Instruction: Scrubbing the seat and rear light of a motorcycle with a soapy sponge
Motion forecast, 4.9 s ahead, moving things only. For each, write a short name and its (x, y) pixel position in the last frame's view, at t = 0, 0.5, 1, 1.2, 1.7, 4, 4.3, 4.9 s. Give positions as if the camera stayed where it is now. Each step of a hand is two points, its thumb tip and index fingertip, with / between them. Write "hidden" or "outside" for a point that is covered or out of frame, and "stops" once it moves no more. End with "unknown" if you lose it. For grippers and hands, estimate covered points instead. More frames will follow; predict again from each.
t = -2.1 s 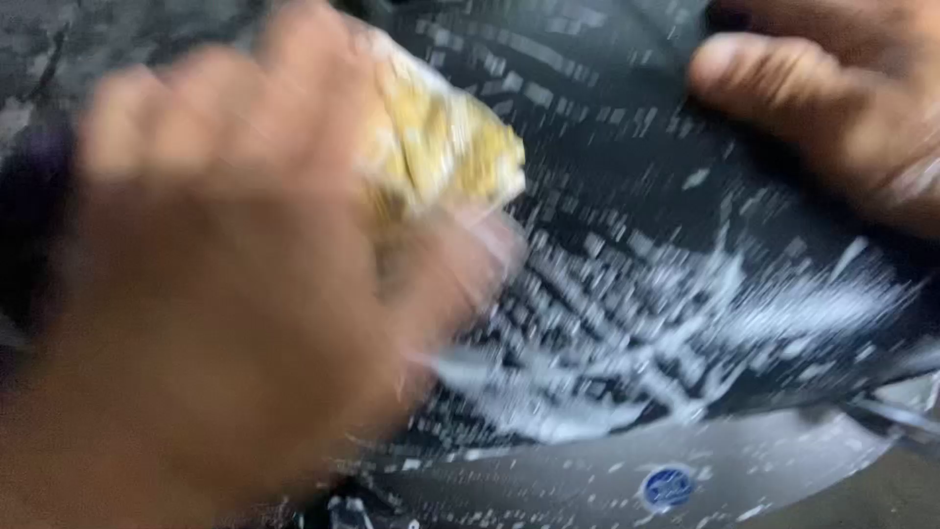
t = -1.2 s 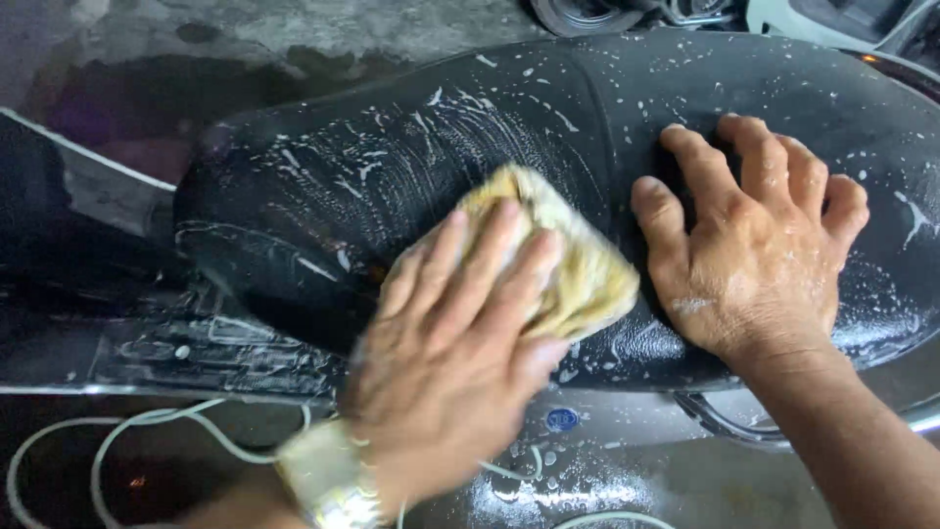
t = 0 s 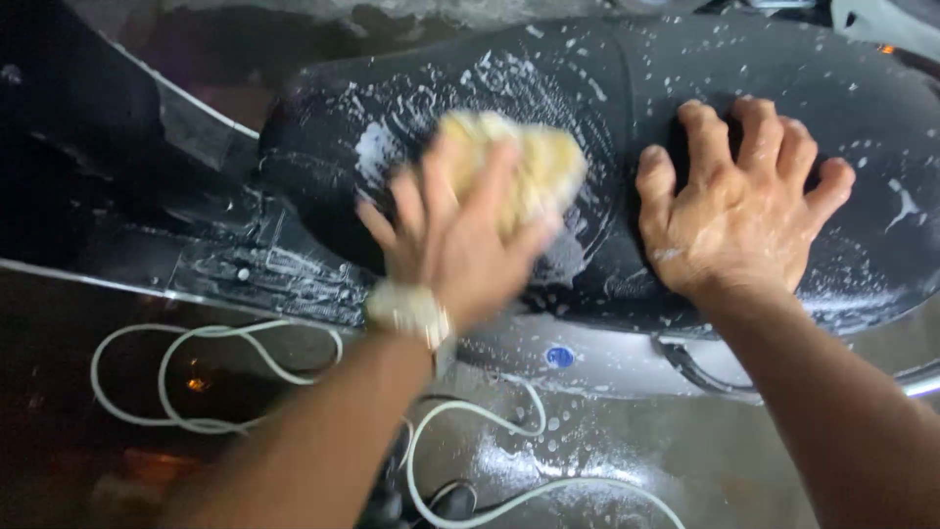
yellow soapy sponge cloth: (499, 176) (539, 193) (470, 148) (462, 143) (527, 135) (355, 63) (453, 258) (616, 136)
left hand: (547, 218)/(511, 140) (585, 233)/(548, 166) (530, 170)/(500, 105) (508, 134)/(492, 91) (581, 175)/(582, 88) (395, 78)/(379, 17) (423, 231)/(382, 236) (662, 141)/(635, 78)
right hand: (653, 153)/(687, 116) (657, 148)/(691, 109) (659, 138)/(693, 94) (661, 133)/(694, 92) (741, 112)/(770, 89) (790, 127)/(866, 98) (795, 137)/(876, 100) (790, 126)/(871, 87)

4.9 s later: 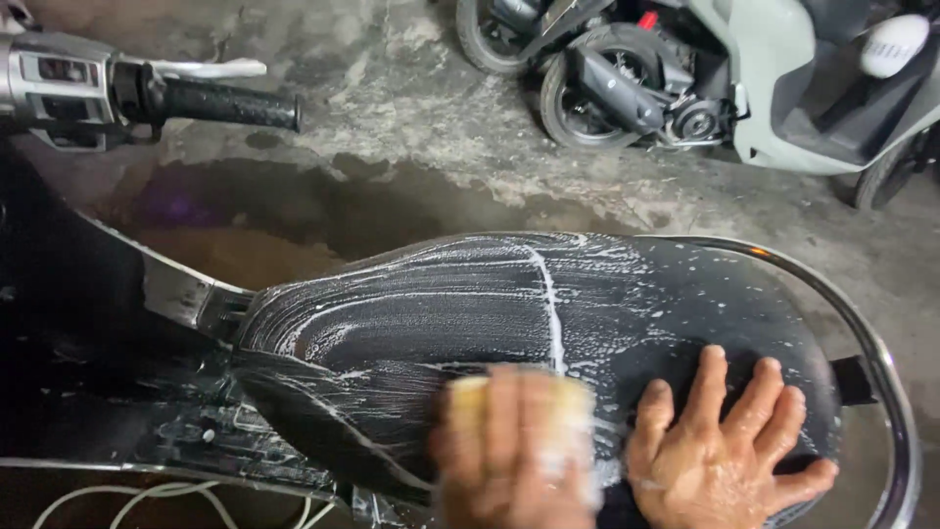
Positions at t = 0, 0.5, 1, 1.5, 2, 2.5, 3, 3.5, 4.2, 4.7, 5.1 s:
yellow soapy sponge cloth: (517, 423) (627, 398) (770, 425) (841, 373) (829, 433) (828, 420) (816, 423) (764, 467) (733, 476) (532, 408) (475, 448)
left hand: (554, 422)/(526, 379) (679, 409)/(654, 355) (700, 423)/(677, 372) (644, 414)/(511, 341) (654, 432)/(509, 348) (656, 427)/(511, 341) (653, 434)/(508, 353) (640, 433)/(505, 356) (750, 453)/(710, 372) (587, 415)/(528, 364) (518, 458)/(457, 423)
right hand: (665, 378)/(719, 348) (694, 396)/(721, 354) (679, 444)/(717, 371) (781, 342)/(812, 307) (795, 383)/(814, 335) (791, 378)/(814, 341) (751, 426)/(772, 367) (698, 492)/(716, 434) (766, 482)/(773, 376) (688, 407)/(782, 344) (693, 401)/(775, 339)

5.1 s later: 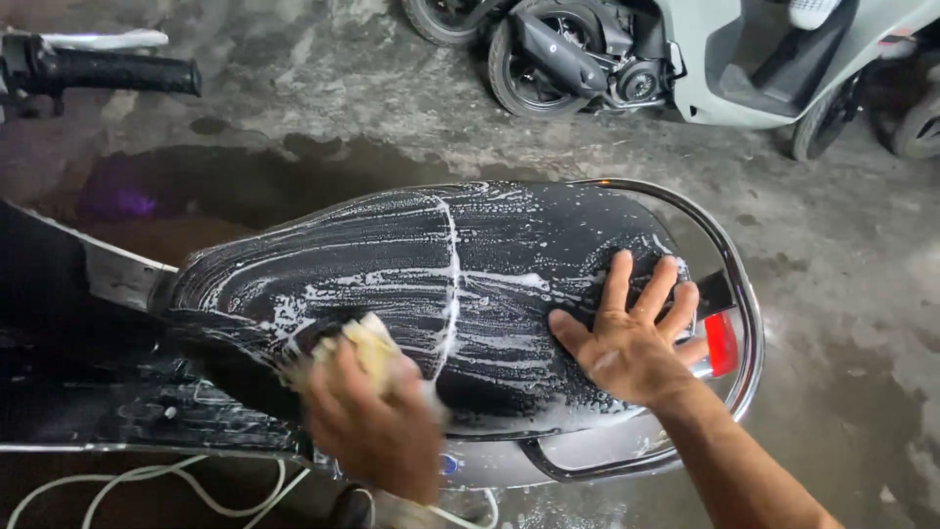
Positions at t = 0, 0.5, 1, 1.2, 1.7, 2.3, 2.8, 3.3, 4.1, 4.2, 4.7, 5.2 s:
yellow soapy sponge cloth: (360, 367) (344, 380) (230, 272) (493, 275) (564, 237) (549, 202) (221, 258) (286, 277) (414, 330) (382, 308) (431, 326) (495, 340)
left hand: (398, 372)/(344, 348) (373, 385)/(339, 355) (269, 277)/(233, 263) (532, 288)/(523, 253) (580, 226)/(596, 205) (569, 178)/(580, 179) (258, 229)/(249, 228) (322, 282)/(280, 238) (425, 316)/(406, 275) (402, 303)/(389, 269) (455, 315)/(422, 278) (509, 329)/(479, 293)
right hand: (548, 313)/(622, 258) (545, 314)/(616, 260) (540, 312)/(615, 256) (552, 324)/(615, 263) (502, 348)/(619, 252) (498, 350)/(620, 257) (499, 337)/(617, 247) (499, 336)/(613, 250) (530, 384)/(622, 246) (530, 386)/(622, 250) (536, 380)/(622, 242) (561, 394)/(609, 254)

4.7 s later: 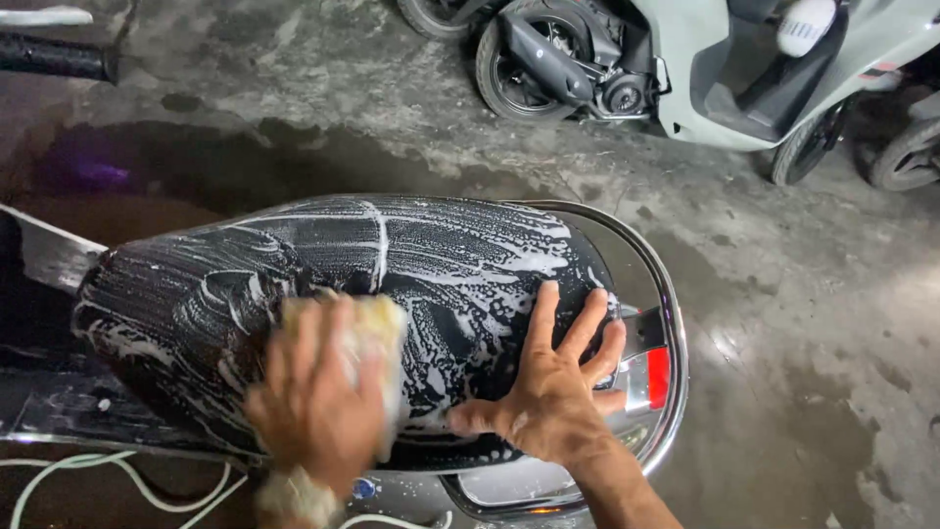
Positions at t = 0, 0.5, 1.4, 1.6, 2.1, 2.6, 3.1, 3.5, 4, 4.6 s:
yellow soapy sponge cloth: (350, 353) (415, 372) (363, 330) (492, 394) (564, 407) (605, 406) (577, 397) (563, 365) (575, 301) (520, 215)
left hand: (374, 344)/(347, 300) (429, 362)/(406, 320) (346, 327)/(316, 300) (505, 384)/(444, 357) (576, 378)/(505, 388) (623, 381)/(541, 379) (580, 380)/(504, 370) (592, 301)/(510, 304) (645, 378)/(572, 403) (618, 358)/(563, 460)
right hand: (451, 419)/(558, 278) (483, 431)/(548, 287) (571, 323)/(595, 234) (565, 322)/(588, 236) (618, 311)/(613, 238) (626, 304)/(615, 238) (620, 302)/(612, 238) (625, 283)/(608, 236) (588, 338)/(534, 277) (540, 213)/(498, 178)

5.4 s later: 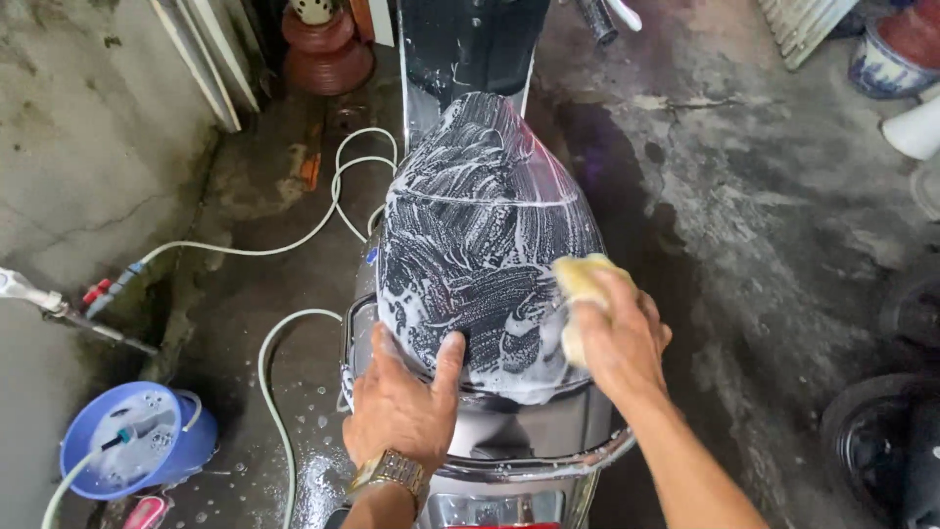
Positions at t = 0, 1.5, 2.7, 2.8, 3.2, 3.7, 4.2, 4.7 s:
yellow soapy sponge cloth: (590, 301) (568, 257) (449, 329) (464, 348) (395, 269) (395, 210) (401, 224) (407, 280)
left hand: (457, 334)/(377, 328) (440, 334)/(376, 323) (416, 336)/(375, 305) (440, 353)/(407, 304) (416, 278)/(398, 231) (421, 228)/(399, 202) (433, 238)/(415, 213) (426, 269)/(410, 238)
right hand: (576, 316)/(579, 273) (564, 251)/(577, 228) (444, 294)/(447, 279) (465, 298)/(459, 281) (491, 303)/(523, 274) (497, 294)/(516, 268) stops

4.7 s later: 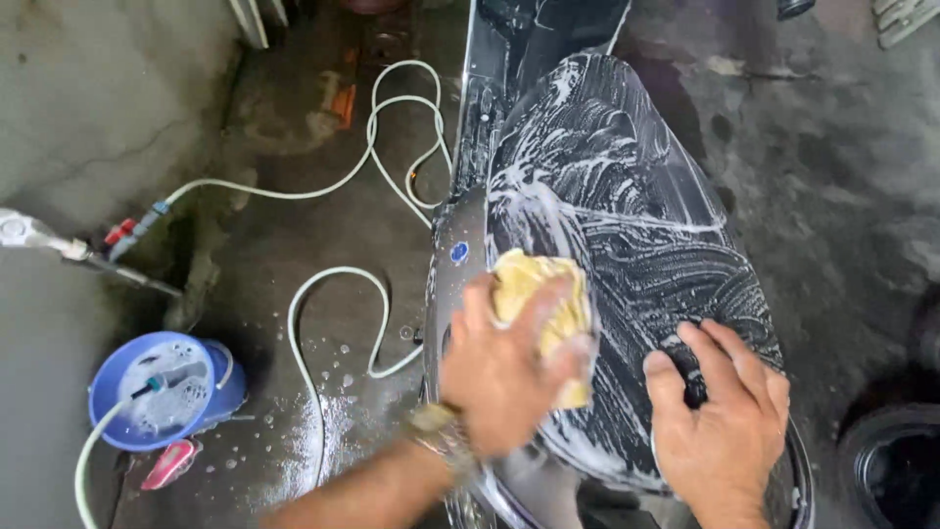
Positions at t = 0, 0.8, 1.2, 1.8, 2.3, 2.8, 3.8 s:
yellow soapy sponge cloth: (540, 320) (533, 278) (519, 243) (512, 238) (563, 349) (693, 451) (776, 351)
left hand: (572, 315)/(542, 263) (583, 280)/(545, 219) (554, 258)/(525, 203) (560, 264)/(531, 217) (618, 364)/(594, 295) (696, 426)/(662, 320) (687, 361)/(597, 331)
right hand: (658, 355)/(682, 329) (659, 354)/(684, 326) (657, 352)/(678, 325) (662, 356)/(681, 330) (675, 353)/(683, 328) (731, 433)/(682, 346) (797, 350)/(784, 296)

